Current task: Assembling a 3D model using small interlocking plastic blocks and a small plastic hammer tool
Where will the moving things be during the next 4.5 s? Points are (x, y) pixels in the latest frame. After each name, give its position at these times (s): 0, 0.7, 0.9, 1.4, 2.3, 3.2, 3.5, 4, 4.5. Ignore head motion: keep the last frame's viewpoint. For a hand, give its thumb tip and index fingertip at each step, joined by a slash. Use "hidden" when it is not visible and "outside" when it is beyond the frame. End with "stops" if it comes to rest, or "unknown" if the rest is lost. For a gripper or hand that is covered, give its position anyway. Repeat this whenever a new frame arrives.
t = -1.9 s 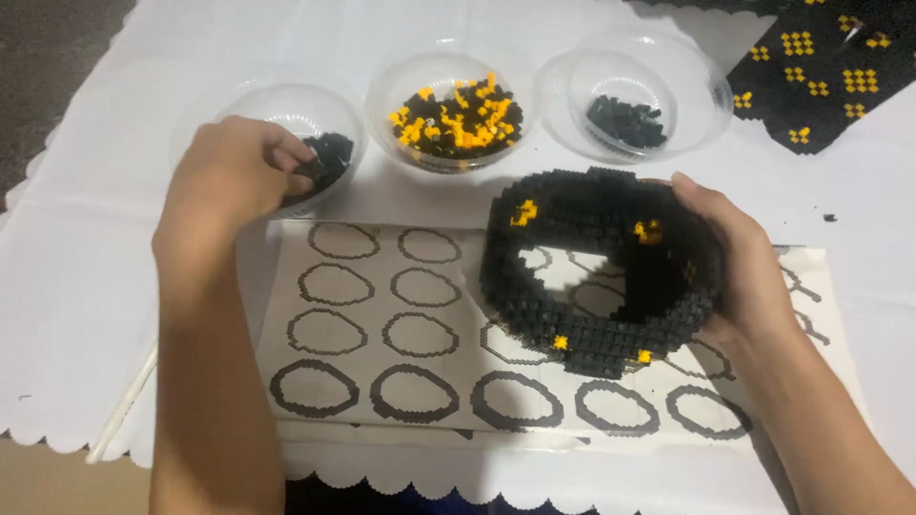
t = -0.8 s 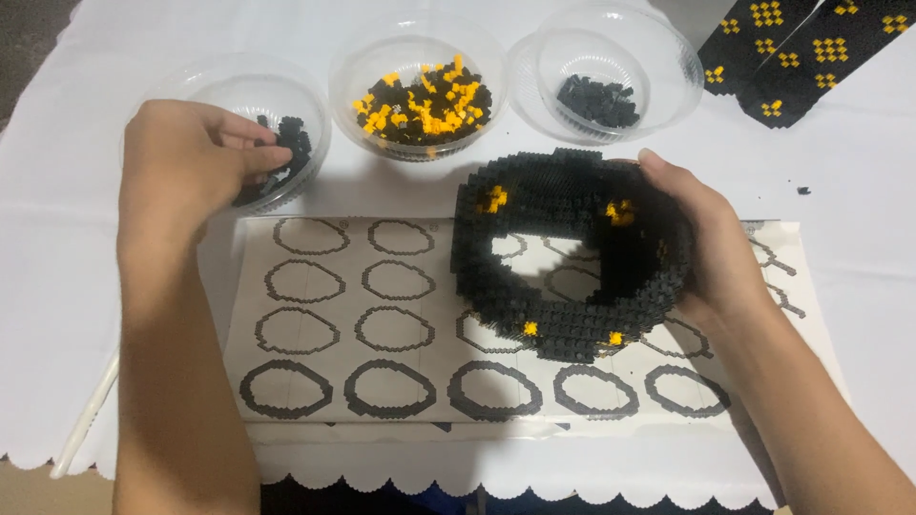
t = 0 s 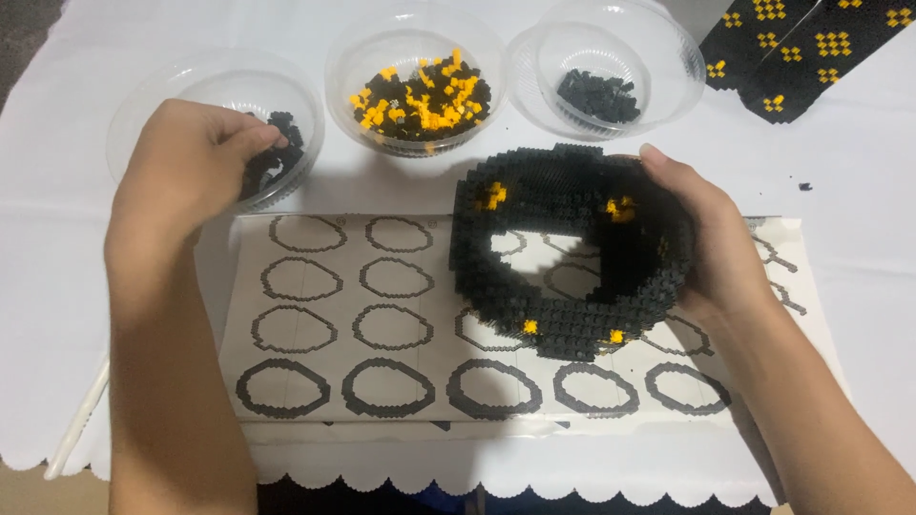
black and yellow ring-shaped block model: (572, 252) (570, 253) (569, 252) (573, 256) (586, 254) (574, 274) (588, 298) (598, 315) (606, 342)
small black block: hidden hidden (248, 132) (395, 149) (813, 197) (726, 253) (742, 314) (736, 347) (841, 344)
left hand: (266, 132)/(280, 150) (256, 129)/(288, 151) (231, 105)/(268, 129) (472, 134)/(490, 151) (530, 172)/(539, 166) (534, 184)/(551, 138) (594, 248)/(609, 178) (623, 269)/(615, 201) (621, 298)/(618, 258)
right hand: (647, 153)/(600, 172) (648, 152)/(593, 172) (646, 150)/(596, 172) (670, 178)/(662, 139) (812, 208)/(810, 171) (750, 241)/(711, 233) (762, 323)/(752, 300) (752, 365)/(753, 342) (867, 352)/(847, 324)

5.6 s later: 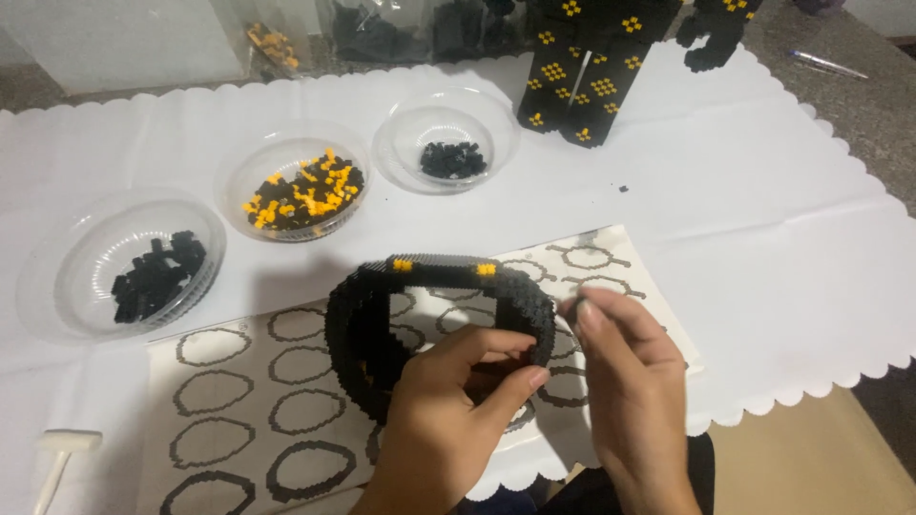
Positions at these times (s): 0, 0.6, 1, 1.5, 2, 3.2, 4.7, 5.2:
black and yellow ring-shaped block model: (441, 343) (438, 345) (436, 345) (435, 346) (437, 345) (437, 345) (385, 332) (394, 332)
small black block: (572, 306) (546, 331) (542, 342) (539, 346) (543, 345) hidden hidden hidden
left hand: (541, 373)/(534, 350) (539, 373)/(532, 353) (539, 371)/(531, 350) (536, 370)/(532, 351) (539, 369)/(534, 349) (540, 369)/(533, 345) (150, 249)/(159, 239) (87, 233)/(101, 222)
right hand: (585, 319)/(581, 294) (563, 338)/(561, 318) (558, 339)/(560, 327) (555, 376)/(553, 330) (559, 370)/(565, 336) (574, 360)/(582, 334) (446, 411)/(460, 255) (454, 410)/(471, 253)

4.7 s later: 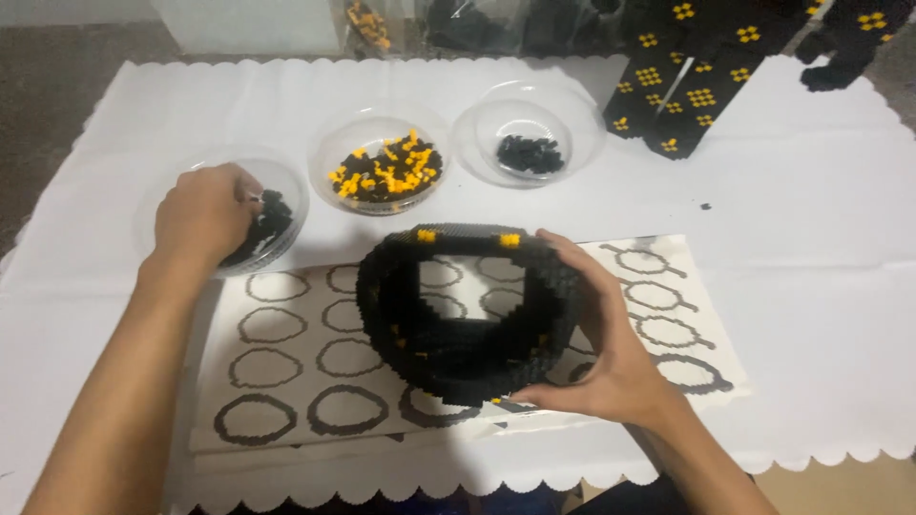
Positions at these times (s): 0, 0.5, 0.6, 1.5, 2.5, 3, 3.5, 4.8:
small black block: hidden (210, 184) (193, 173) (579, 315) (576, 311) (581, 314) (576, 308) (580, 301)
left hand: (247, 205)/(254, 196) (201, 182)/(212, 174) (201, 183)/(211, 183) (586, 327)/(585, 310) (562, 310)/(580, 298) (565, 318)/(579, 299) (563, 313)/(571, 302) (562, 308)/(575, 298)
right hand: (516, 400)/(555, 250) (523, 401)/(563, 250) (524, 400)/(564, 249) (557, 397)/(589, 281) (589, 324)/(595, 303) (587, 343)/(594, 310) (589, 333)/(605, 287) (591, 321)/(616, 286)

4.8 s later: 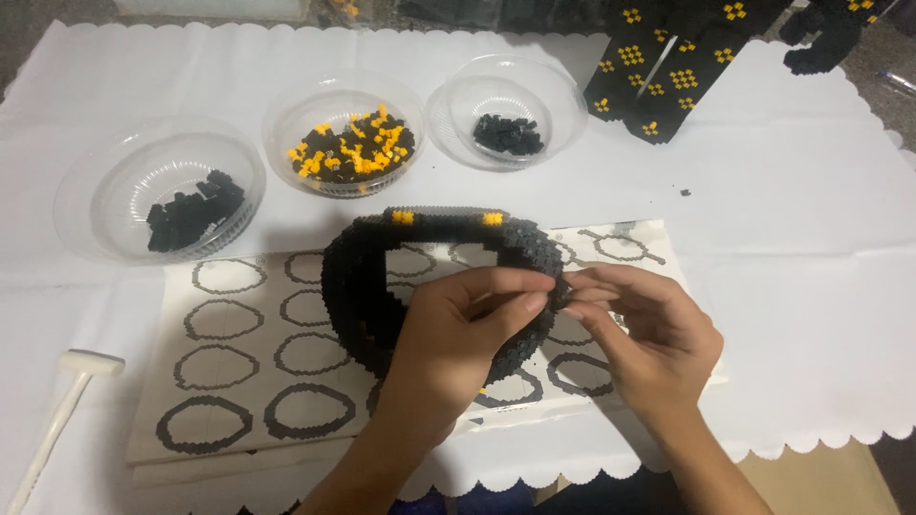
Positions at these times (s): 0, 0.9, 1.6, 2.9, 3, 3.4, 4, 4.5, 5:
black and yellow ring-shaped block model: (442, 298) (442, 298) (442, 299) (462, 265) (462, 268) (461, 267) (465, 271) stops
left hand: (541, 296)/(554, 285) (540, 299)/(551, 288) (561, 297)/(557, 290) (531, 248)/(551, 234) (523, 256)/(561, 243) (531, 295)/(544, 276) (513, 311)/(520, 302) (512, 317)/(490, 349) (325, 287)/(332, 260)
right hand: (571, 310)/(598, 273) (576, 308)/(600, 261) (578, 311)/(599, 269) (500, 343)/(550, 189) (492, 346)/(526, 214) (501, 342)/(539, 199) (494, 340)/(550, 231) (493, 349)/(558, 236) (486, 366)/(560, 235)

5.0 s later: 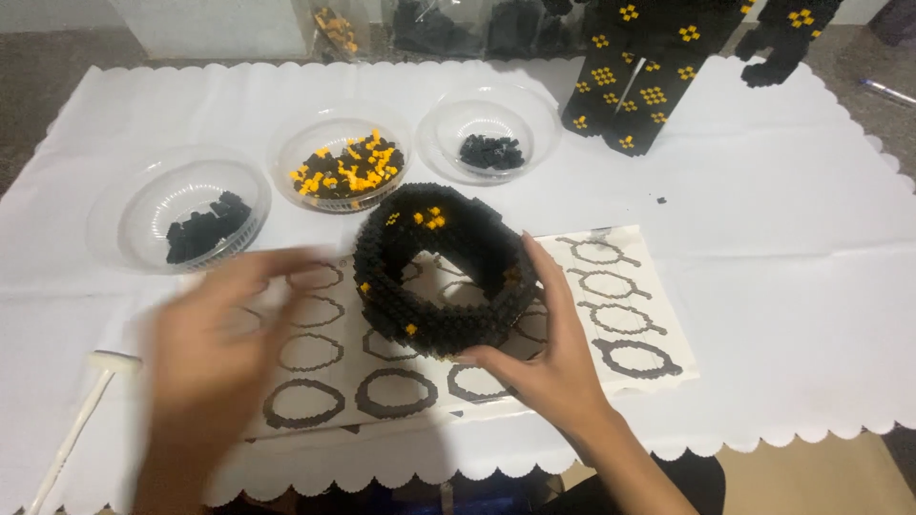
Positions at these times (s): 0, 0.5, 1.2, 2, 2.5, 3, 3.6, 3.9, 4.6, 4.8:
left hand: (317, 282)/(324, 260) (104, 366)/(96, 357) (466, 328)/(469, 313) (466, 302)/(473, 285) (469, 298)/(487, 286) (471, 302)/(478, 302) (470, 305)/(479, 298) (465, 299)/(474, 298) (477, 305)/(479, 313) (478, 313)/(481, 320)
right hand: (460, 352)/(525, 235) (488, 327)/(504, 272) (519, 348)/(476, 313) (513, 333)/(503, 320) (552, 307)/(534, 288) (516, 324)/(485, 306) (503, 345)/(482, 309) (491, 348)/(482, 302) (490, 346)/(478, 293) (498, 345)/(472, 289)

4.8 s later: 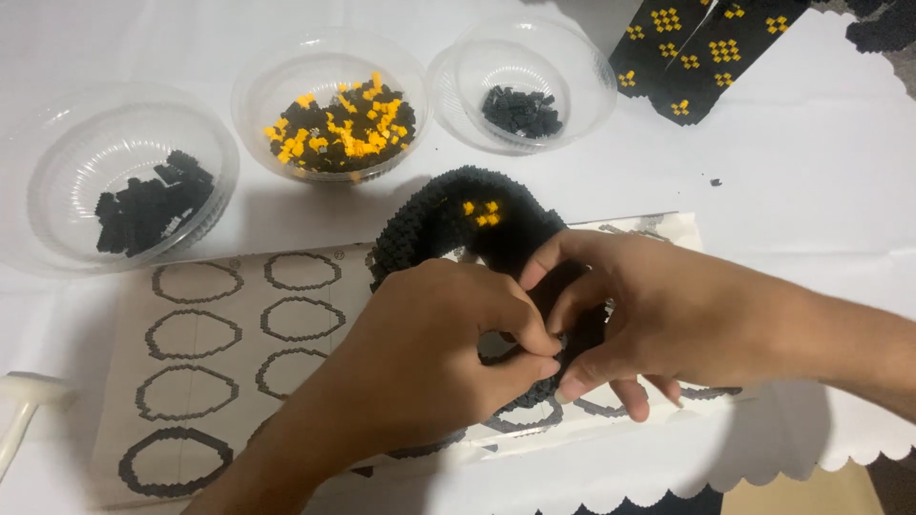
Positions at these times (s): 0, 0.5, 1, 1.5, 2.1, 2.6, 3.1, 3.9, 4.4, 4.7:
left hand: (549, 360)/(552, 368) (550, 362)/(550, 374) (547, 345)/(552, 356) (548, 362)/(555, 372) (547, 367)/(558, 373) (540, 372)/(556, 361) (536, 368)/(553, 354) (543, 354)/(557, 350) stops
right hand: (565, 394)/(519, 307) (568, 396)/(524, 299) (596, 362)/(555, 325) (591, 374)/(564, 371) (588, 371)/(561, 371) (578, 374)/(552, 371) (590, 364)/(553, 364) (597, 362)/(560, 361) (598, 352)/(558, 355) (599, 365)/(580, 354)

